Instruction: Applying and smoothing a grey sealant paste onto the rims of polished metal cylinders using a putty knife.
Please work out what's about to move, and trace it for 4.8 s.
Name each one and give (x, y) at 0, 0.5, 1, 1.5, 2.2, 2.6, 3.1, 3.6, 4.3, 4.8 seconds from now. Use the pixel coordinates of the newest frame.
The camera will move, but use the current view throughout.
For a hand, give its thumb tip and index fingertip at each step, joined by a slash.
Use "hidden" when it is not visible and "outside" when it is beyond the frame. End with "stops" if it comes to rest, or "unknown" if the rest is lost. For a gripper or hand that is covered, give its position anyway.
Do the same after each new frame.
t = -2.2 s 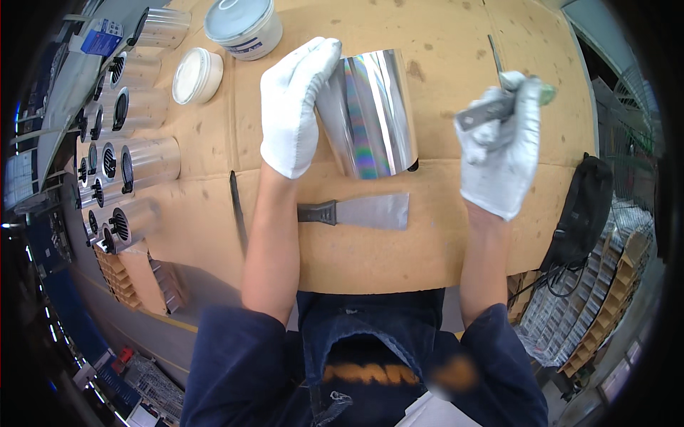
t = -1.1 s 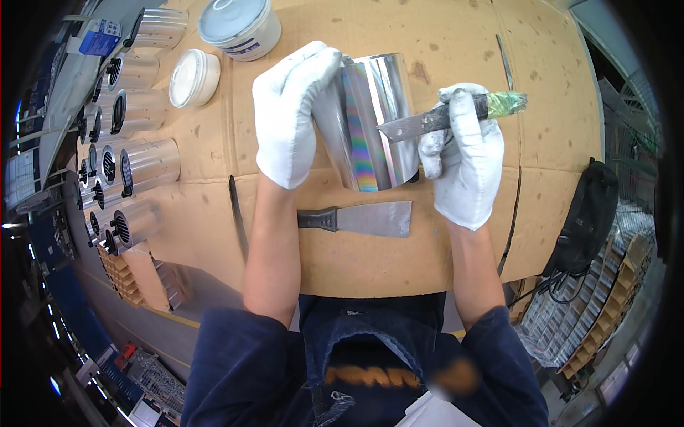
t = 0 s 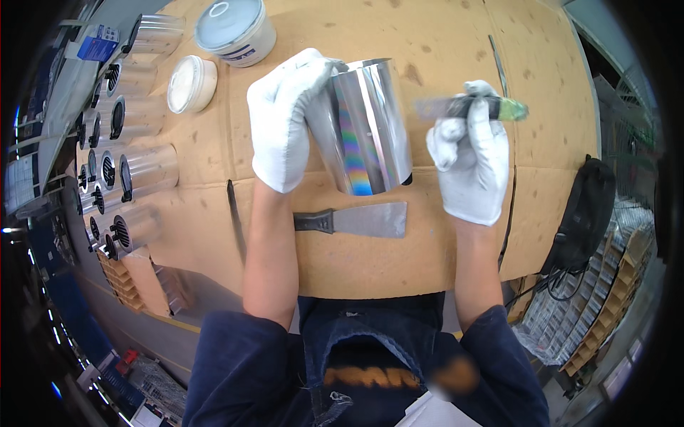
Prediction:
narrow blade with green taped handle: (471, 108) (450, 119) (448, 118) (451, 121) (451, 126) (451, 127) (471, 126) (476, 125) (446, 116) (445, 119)
left hand: (306, 67)/(335, 86) (325, 77)/(341, 83) (317, 75)/(335, 86) (327, 77)/(338, 86) (334, 74)/(339, 85) (325, 73)/(341, 91) (337, 64)/(343, 79) (339, 72)/(350, 68) (333, 74)/(343, 85) (334, 75)/(341, 89)
right hand: (481, 97)/(464, 89) (469, 98)/(444, 97) (463, 100)/(439, 97) (457, 105)/(443, 102) (445, 111)/(442, 104) (448, 110)/(445, 103) (472, 106)/(463, 102) (495, 114)/(472, 101) (467, 103)/(442, 91) (464, 103)/(440, 94)

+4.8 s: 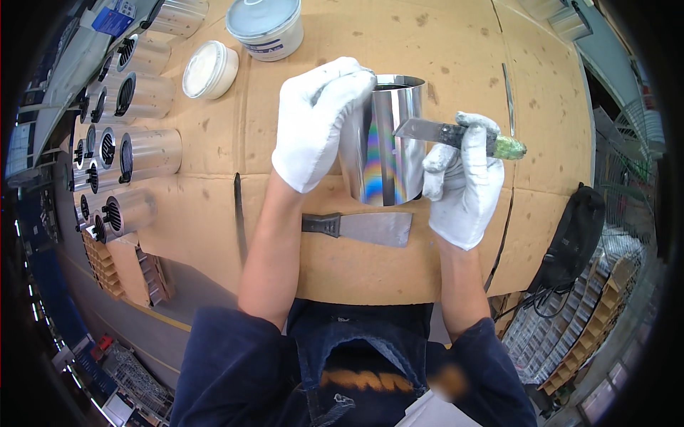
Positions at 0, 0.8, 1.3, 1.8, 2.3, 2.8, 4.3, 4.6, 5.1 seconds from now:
narrow blade with green taped handle: (461, 138) (463, 138) (462, 140) (494, 147) (465, 143) (465, 143) (454, 142) (455, 143) (480, 250)
left hand: (365, 83)/(368, 98) (364, 83)/(369, 96) (364, 84)/(368, 97) (355, 82)/(365, 98) (364, 85)/(372, 93) (364, 85)/(371, 94) (346, 77)/(347, 104) (348, 86)/(352, 102) (332, 65)/(352, 94)
right hand: (481, 126)/(458, 114) (480, 126)/(460, 116) (476, 127)/(460, 117) (501, 135)/(487, 127) (470, 121)/(452, 122) (463, 124)/(450, 121) (458, 126)/(438, 124) (463, 125)/(441, 124) (471, 253)/(467, 237)

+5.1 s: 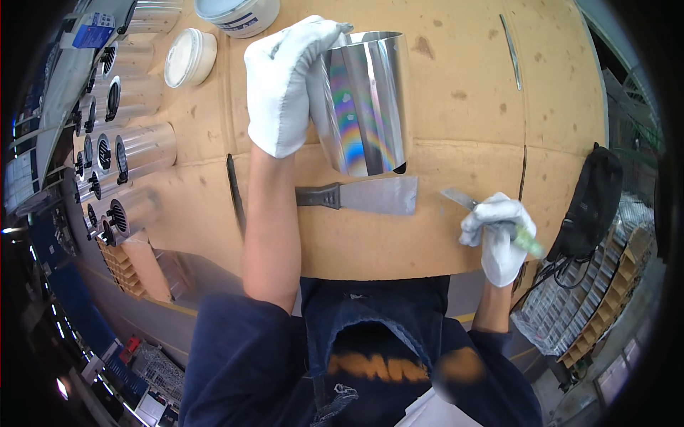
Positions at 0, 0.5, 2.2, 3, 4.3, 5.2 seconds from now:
narrow blade with green taped handle: (492, 217) (461, 226) (455, 91) (451, 91) (447, 101) (449, 103)
left hand: (304, 31)/(332, 58) (313, 36)/(334, 50) (319, 41)/(323, 70) (323, 41)/(325, 71) (321, 40)/(341, 43) unknown
right hand: (483, 219)/(477, 203) (445, 231)/(451, 212) (464, 73)/(444, 73) (457, 74)/(438, 74) (455, 88)/(436, 84) (454, 88)/(435, 84)

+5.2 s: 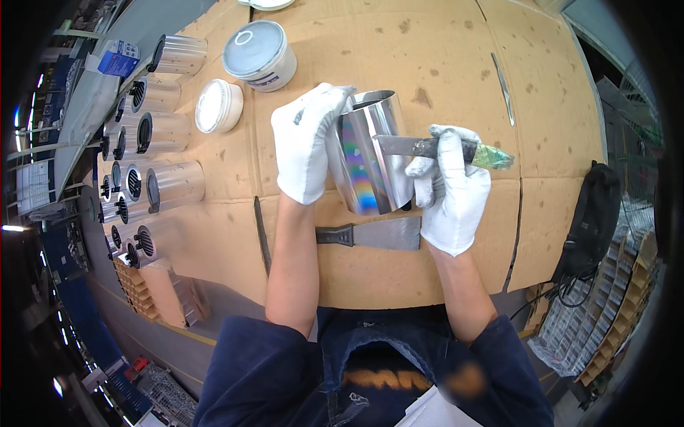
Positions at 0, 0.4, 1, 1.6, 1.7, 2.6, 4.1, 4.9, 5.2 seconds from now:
polished metal cylinder: (370, 153) (370, 153) (370, 154) (371, 155) (371, 155) (371, 154) (367, 153) (371, 153) (350, 151)
narrow blade with green taped handle: (445, 149) (444, 150) (447, 149) (454, 116) (453, 113) (451, 110) (436, 147) (439, 147) (449, 146)
right hand: (448, 136)/(432, 133) (447, 138)/(432, 133) (452, 135)/(436, 130) (456, 96)/(435, 104) (452, 95)/(433, 100) (440, 96)/(425, 98) (444, 143)/(430, 131) (446, 143)/(432, 129) (455, 144)/(450, 126)

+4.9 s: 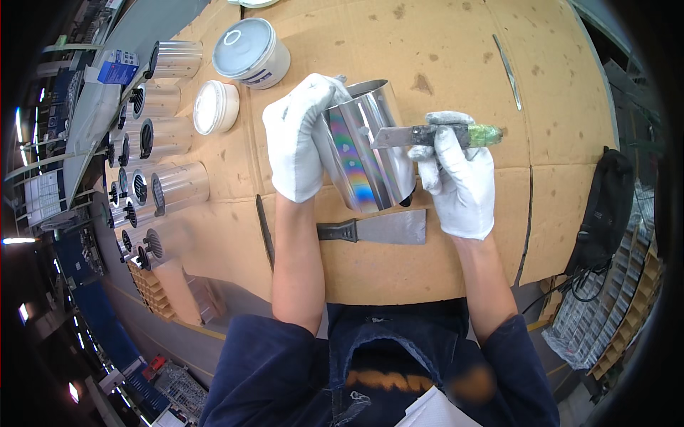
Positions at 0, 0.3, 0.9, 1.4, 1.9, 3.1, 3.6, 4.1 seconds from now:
polished metal cylinder: (366, 146) (344, 146) (382, 145) (381, 145) (357, 145) (365, 149) (360, 140) (368, 148)
narrow blade with green taped handle: (437, 136) (449, 134) (519, 119) (510, 115) (480, 128) (442, 136) (439, 128) (449, 134)
left hand: (322, 91)/(338, 109) (309, 97)/(328, 105) (352, 81)/(357, 98) (352, 79)/(353, 102) (322, 89)/(340, 105) (317, 92)/(340, 111) (315, 85)/(334, 106) (335, 94)/(348, 105)
right hand: (444, 131)/(430, 117) (455, 132)/(449, 113) (519, 116)/(510, 96) (523, 117)/(510, 95) (490, 122)/(480, 107) (454, 128)/(438, 117) (448, 121)/(433, 111) (451, 127)/(440, 120)

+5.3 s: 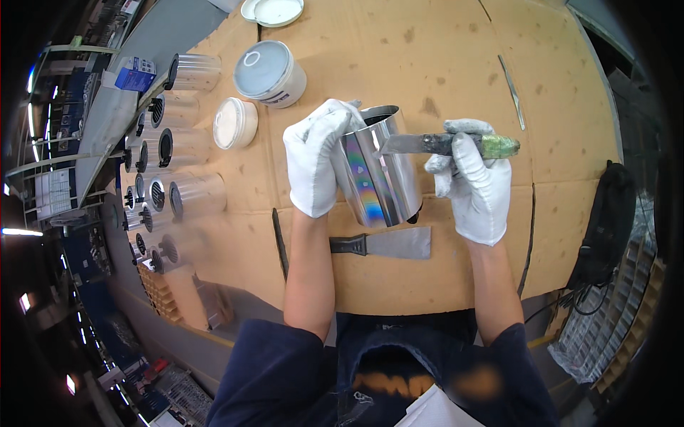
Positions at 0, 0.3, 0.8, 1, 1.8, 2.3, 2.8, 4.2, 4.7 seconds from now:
polished metal cylinder: (377, 167) (376, 166) (374, 165) (374, 165) (371, 176) (379, 161) (386, 155) (379, 157) (380, 157)
narrow blade with green taped handle: (449, 144) (445, 146) (441, 145) (456, 144) (502, 202) (469, 211) (485, 194) (481, 259) (479, 255)
left hand: (337, 117)/(354, 135) (332, 117)/(352, 135) (332, 116)/(354, 132) (332, 117)/(355, 133) (322, 127)/(361, 135) (319, 90)/(360, 117) (346, 107)/(363, 110) (324, 120)/(347, 106) (325, 122)/(346, 105)
right hand: (458, 135)/(447, 124) (451, 138)/(442, 127) (445, 136)/(435, 125) (466, 134)/(451, 123) (492, 202)/(505, 196) (406, 222)/(468, 207) (433, 192)/(487, 177) (472, 262)/(473, 243) (469, 258)/(468, 240)

